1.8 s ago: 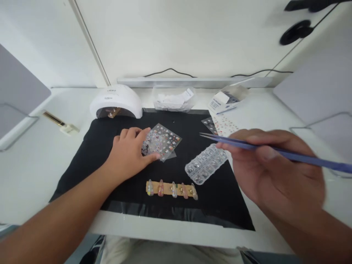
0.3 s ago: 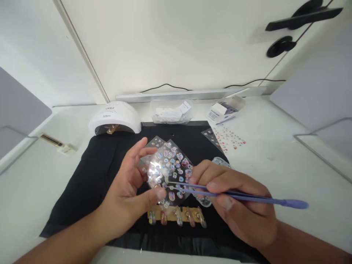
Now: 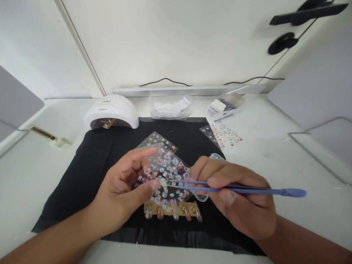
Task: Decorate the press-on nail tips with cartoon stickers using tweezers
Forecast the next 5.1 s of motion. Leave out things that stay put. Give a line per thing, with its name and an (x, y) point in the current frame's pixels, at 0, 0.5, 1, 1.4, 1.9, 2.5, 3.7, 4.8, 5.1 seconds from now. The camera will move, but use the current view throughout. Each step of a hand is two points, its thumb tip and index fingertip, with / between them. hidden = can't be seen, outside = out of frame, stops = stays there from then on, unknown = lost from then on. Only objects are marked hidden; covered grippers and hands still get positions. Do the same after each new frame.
blue-purple tweezers: (235, 189) (238, 196) (238, 208) (227, 208) (220, 208) (219, 207) (220, 196) (220, 188) (217, 188)
purple and blue cartoon sticker sheet: (166, 178) (165, 176) (166, 186) (166, 189) (167, 188) (167, 188) (147, 163) stops
left hand: (158, 180)/(155, 149) (155, 183)/(156, 161) (165, 194)/(170, 171) (164, 194)/(173, 183) (161, 195)/(171, 189) (162, 197)/(172, 189) (141, 167)/(144, 149) (169, 213)/(172, 211) (168, 216)/(172, 211)
right hand: (222, 192)/(211, 187) (222, 201)/(209, 192) (224, 211)/(207, 199) (225, 215)/(207, 206) (218, 215)/(201, 207) (214, 214)/(194, 207) (205, 201)/(193, 196) (205, 195)/(198, 199) (203, 195)/(198, 200)

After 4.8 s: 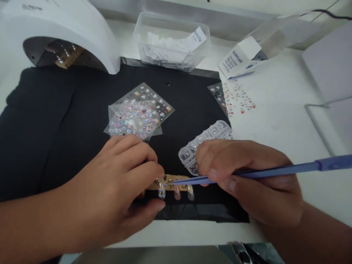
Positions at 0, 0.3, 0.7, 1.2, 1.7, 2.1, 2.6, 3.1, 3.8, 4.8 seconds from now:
blue-purple tweezers: (261, 173) (252, 172) (251, 171) (251, 171) (248, 171) (248, 171) (249, 171) (248, 170) (250, 167) (251, 167)
right hand: (221, 178)/(210, 184) (217, 176)/(208, 185) (215, 175)/(209, 186) (210, 176)/(208, 184) (210, 176)/(206, 184) (212, 178)/(204, 184) (212, 178)/(207, 184) (213, 177)/(205, 181) (212, 176)/(206, 182) (210, 172)/(204, 181)

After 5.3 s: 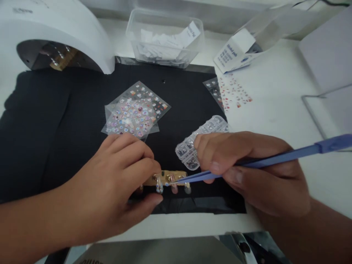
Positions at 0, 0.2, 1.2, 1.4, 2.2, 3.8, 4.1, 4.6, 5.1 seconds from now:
blue-purple tweezers: (261, 163) hidden (279, 204) (272, 206) (256, 204) hidden hidden (287, 193) (285, 163)
tiny pale purple cartoon sticker: (167, 184) (185, 199) (176, 195) (176, 194) (173, 193) hidden hidden hidden hidden
left hand: (155, 184)/(160, 179) (158, 191)/(163, 172) (174, 184)/(170, 182) (173, 183)/(171, 185) (174, 183)/(169, 184) (181, 184)/(178, 187) (176, 183)/(174, 190) (168, 183)/(175, 197) (85, 102)/(96, 88)
right hand: (227, 171)/(211, 173) (268, 202)/(249, 199) (225, 182)/(222, 200) (224, 190)/(227, 221) unknown

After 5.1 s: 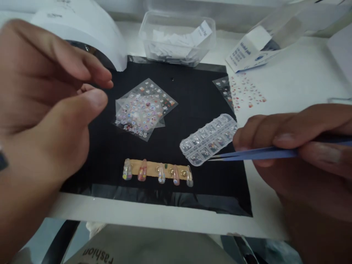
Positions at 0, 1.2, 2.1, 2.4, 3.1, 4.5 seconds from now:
purple and blue cartoon sticker sheet: (137, 116) (148, 114) (156, 124) (160, 134) (162, 151) (164, 148)
left hand: (102, 90)/(112, 77) (143, 122)/(142, 90) (144, 137)/(135, 103) unknown
right hand: (310, 141)/(280, 142) (324, 120)/(306, 125) unknown

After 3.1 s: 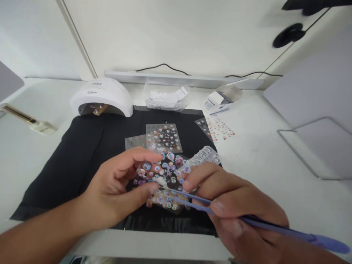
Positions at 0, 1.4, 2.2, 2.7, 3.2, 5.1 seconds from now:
blue-purple tweezers: (250, 221) (224, 194) (219, 204) (216, 206) (210, 205) hidden
purple and blue cartoon sticker sheet: (162, 180) (162, 178) (166, 184) (167, 188) (166, 189) (170, 197)
left hand: (155, 186)/(163, 159) (154, 181)/(162, 167) (156, 184)/(166, 176) (156, 188)/(164, 188) (155, 189)/(162, 192) (154, 198)/(166, 203)
right hand: (224, 218)/(206, 213) (217, 195)/(200, 191) (215, 207)/(201, 199) (208, 208)/(198, 229) (201, 212)/(195, 238) unknown

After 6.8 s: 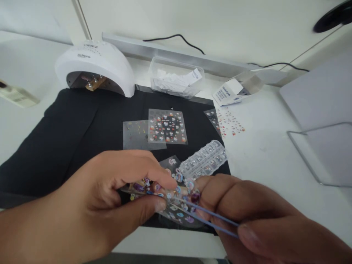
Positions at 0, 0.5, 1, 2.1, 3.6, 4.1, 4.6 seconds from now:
blue-purple tweezers: hidden (254, 232) (254, 240) hidden hidden hidden hidden
purple and blue cartoon sticker sheet: (173, 195) (173, 193) (175, 198) (176, 204) (175, 205) (170, 197) (141, 130)
tiny white cartoon sticker: hidden hidden hidden hidden hidden (170, 203) (179, 192)
left hand: (160, 194)/(178, 199) (160, 188)/(180, 194) (158, 196)/(178, 211) (164, 203)/(170, 220) (165, 210)/(173, 199) (166, 196)/(175, 193) (136, 129)/(135, 116)

